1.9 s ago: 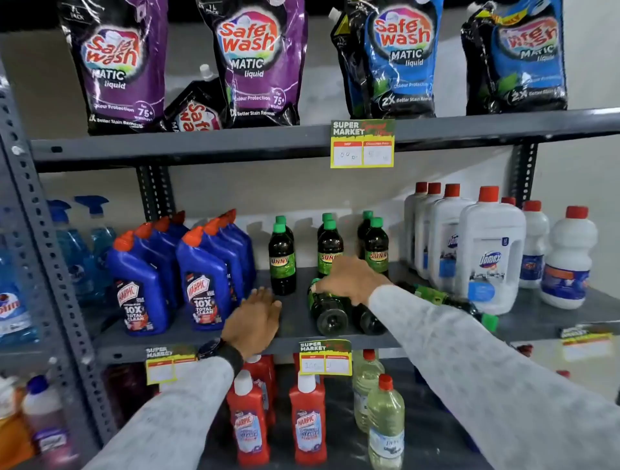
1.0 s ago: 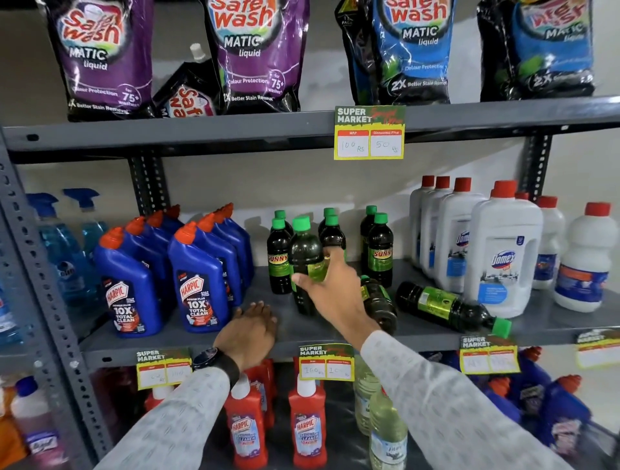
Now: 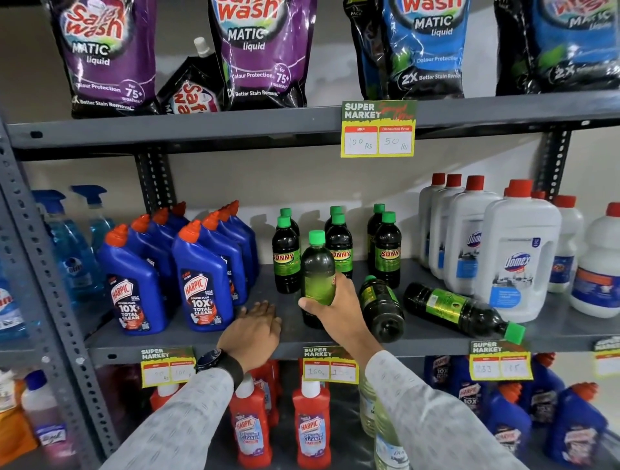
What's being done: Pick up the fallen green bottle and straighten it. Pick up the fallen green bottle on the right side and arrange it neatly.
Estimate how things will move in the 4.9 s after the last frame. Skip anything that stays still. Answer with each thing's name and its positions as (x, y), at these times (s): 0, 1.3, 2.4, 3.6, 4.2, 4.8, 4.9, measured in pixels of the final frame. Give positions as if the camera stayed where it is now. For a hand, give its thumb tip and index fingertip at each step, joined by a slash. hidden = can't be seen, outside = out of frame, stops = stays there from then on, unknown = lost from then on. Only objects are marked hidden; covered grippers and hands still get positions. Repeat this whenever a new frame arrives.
dark Sunny bottle with green cap: (381, 308) (381, 308) (381, 314) (370, 278) stops
right hand: (300, 302)/(321, 276) (303, 311)/(321, 277) (366, 301)/(383, 300) (364, 305)/(375, 279) (359, 305)/(374, 283) (355, 307)/(377, 278) (353, 307)/(377, 278)

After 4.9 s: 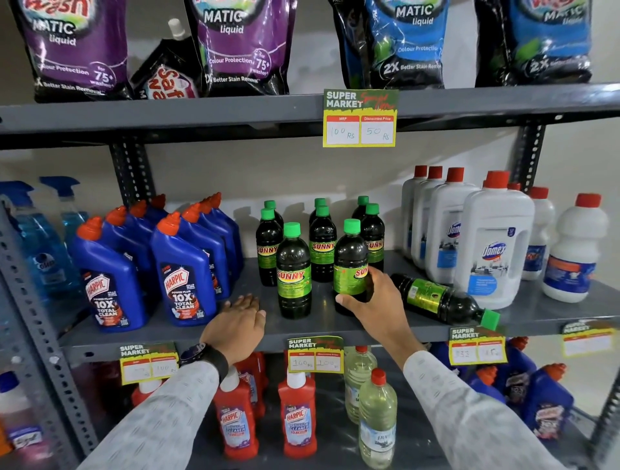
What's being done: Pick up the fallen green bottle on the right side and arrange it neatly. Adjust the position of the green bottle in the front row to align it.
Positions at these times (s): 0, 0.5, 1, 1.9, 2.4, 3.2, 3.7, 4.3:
dark Sunny bottle with green cap: (441, 300) (441, 300) (441, 300) (459, 290) (416, 262) (400, 266) stops
right hand: (337, 297)/(361, 267) (332, 300)/(362, 274) (332, 296)/(365, 275) (485, 263)/(485, 273) (414, 207)/(415, 210) (390, 284)/(408, 251) (383, 295)/(402, 265) (387, 297)/(397, 267)

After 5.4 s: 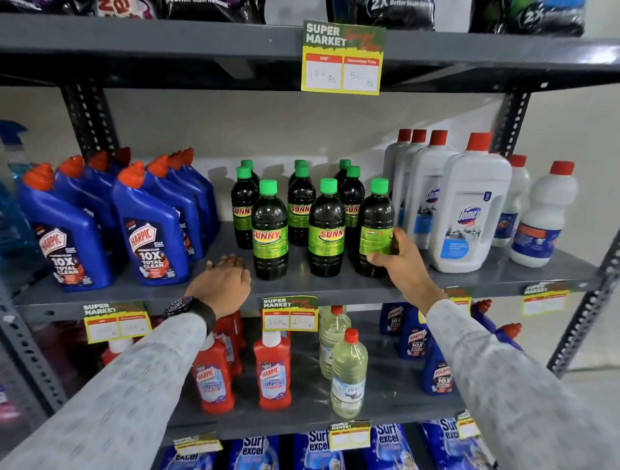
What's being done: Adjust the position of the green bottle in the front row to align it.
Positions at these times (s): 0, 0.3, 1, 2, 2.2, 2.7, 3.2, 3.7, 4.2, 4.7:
dark Sunny bottle with green cap: (270, 233) (270, 233) (270, 233) (247, 233) (238, 232) stops
dark Sunny bottle with green cap: (326, 231) (326, 231) (326, 231) (308, 232) stops
left hand: (244, 271)/(240, 260) (244, 270)/(239, 258) (245, 270)/(240, 257) (257, 266)/(237, 236) (248, 267)/(229, 235) (248, 268)/(228, 235) (246, 266)/(226, 235) (231, 281)/(220, 284) stops
right hand: (368, 260)/(378, 234) (359, 258)/(382, 232) (355, 255)/(392, 231) (298, 265)/(322, 243) (296, 266)/(320, 243) (295, 266)/(322, 239) (294, 269)/(320, 238) (390, 248)/(409, 231) (360, 262)/(384, 241) (360, 264)/(383, 239)

